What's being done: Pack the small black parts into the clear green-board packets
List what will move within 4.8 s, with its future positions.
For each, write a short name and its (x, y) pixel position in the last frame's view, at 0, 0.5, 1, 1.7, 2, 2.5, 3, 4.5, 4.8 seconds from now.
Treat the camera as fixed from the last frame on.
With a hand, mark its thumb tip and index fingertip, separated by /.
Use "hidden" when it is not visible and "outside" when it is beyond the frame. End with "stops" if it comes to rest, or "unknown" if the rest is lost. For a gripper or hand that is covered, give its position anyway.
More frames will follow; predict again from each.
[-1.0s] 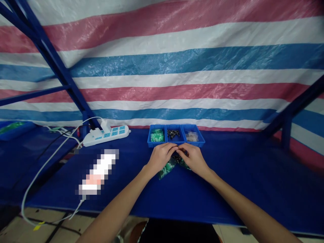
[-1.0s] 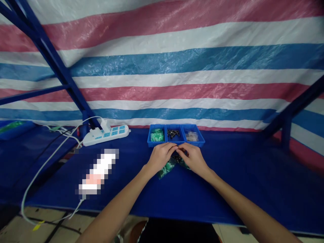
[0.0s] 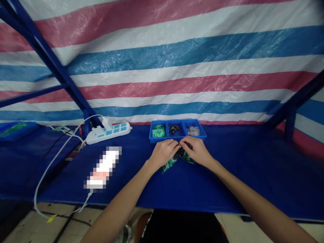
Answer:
clear packet with green board: (168, 165) (168, 165) (168, 165) (168, 165) (168, 165) (168, 165) (166, 163) (178, 144) (180, 141)
left hand: (180, 146)/(178, 147) (181, 147)/(178, 147) (179, 142)/(179, 141) (180, 144)/(179, 144) (180, 143)/(179, 145) (172, 138)/(174, 136) (174, 157)/(165, 154) (178, 143)/(177, 139) (173, 144)/(180, 137)
right hand: (181, 142)/(179, 146) (182, 143)/(179, 145) (180, 143)/(179, 146) (182, 141)/(180, 140) (181, 142)/(181, 143) (186, 133)/(184, 128) (180, 145)/(178, 148) (180, 143)/(180, 144) (182, 139)/(182, 139)

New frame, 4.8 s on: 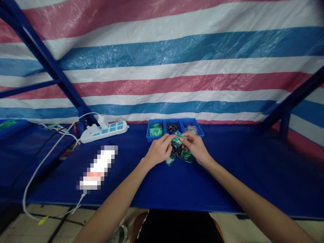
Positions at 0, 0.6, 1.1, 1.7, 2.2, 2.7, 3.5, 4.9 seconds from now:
clear packet with green board: (177, 140) (175, 141) (177, 139) (176, 141) (178, 140) (173, 133) (157, 130) (156, 129)
left hand: (170, 143)/(178, 137) (172, 139)/(169, 147) (175, 148)/(177, 136) (178, 148)/(174, 147) (175, 142)/(175, 143) (168, 135)/(168, 132) (156, 128)/(156, 126) (174, 146)/(173, 141)
right hand: (179, 139)/(180, 138) (177, 140)/(182, 148) (180, 137)/(184, 144) (179, 140)/(177, 139) (182, 133)/(179, 140) (178, 139)/(178, 139) (177, 142)/(175, 145) (178, 145)/(174, 144)

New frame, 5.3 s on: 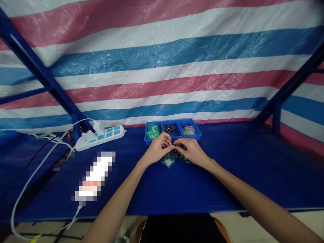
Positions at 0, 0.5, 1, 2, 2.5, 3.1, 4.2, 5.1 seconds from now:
left hand: (175, 146)/(171, 142) (174, 143)/(173, 141) (174, 144)/(176, 141) (172, 141)/(174, 138) (174, 144)/(176, 141) (173, 142)/(173, 147) (171, 147)/(173, 146) (173, 151)/(172, 153)

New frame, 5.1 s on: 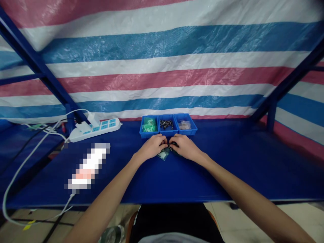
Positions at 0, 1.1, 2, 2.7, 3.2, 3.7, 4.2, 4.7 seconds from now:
small black part: (169, 144) (169, 136) (170, 136) (170, 136) (168, 135) (170, 134) (171, 135) (169, 136)
left hand: (167, 145)/(167, 146) (167, 136)/(169, 135) (169, 138)/(170, 138) (169, 137)/(170, 137) (168, 136)/(166, 142) (171, 138)/(168, 137) (170, 136)/(171, 133) (168, 137)/(168, 136)
right hand: (171, 145)/(170, 146) (171, 137)/(169, 140) (171, 135)/(171, 139) (171, 138)/(170, 142) (171, 136)/(168, 136) (174, 134)/(169, 137) (172, 137)/(171, 142) (170, 137)/(165, 139)

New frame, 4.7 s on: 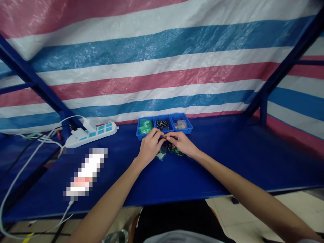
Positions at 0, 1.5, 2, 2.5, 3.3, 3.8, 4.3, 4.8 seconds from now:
clear packet with green board: (161, 155) (161, 155) (161, 155) (161, 155) (162, 156) (159, 149) (165, 145) (170, 140)
left hand: (164, 138)/(164, 137) (162, 141)/(165, 139) (160, 138)/(163, 136) (161, 139)/(164, 138) (167, 153)/(166, 145) (166, 151)/(161, 146) (165, 134)/(163, 133) (165, 135)/(167, 138)

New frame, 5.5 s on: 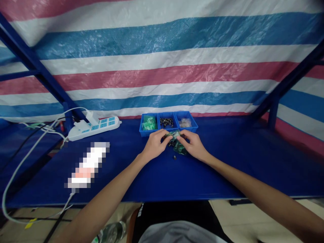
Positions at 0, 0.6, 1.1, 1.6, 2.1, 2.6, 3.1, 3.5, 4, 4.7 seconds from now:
left hand: (172, 136)/(170, 139) (167, 135)/(168, 138) (167, 134)/(162, 139) (170, 134)/(171, 138) (174, 144)/(176, 132) (171, 136)/(176, 131) (165, 135)/(173, 130) (168, 135)/(173, 126) (171, 136)/(174, 132) (176, 142)/(177, 137)
right hand: (177, 137)/(179, 140) (178, 137)/(180, 141) (179, 138)/(176, 132) (181, 137)/(178, 136) (177, 137)/(181, 142) (176, 139)/(173, 137) (178, 139)/(174, 128) (177, 135)/(175, 137) stops

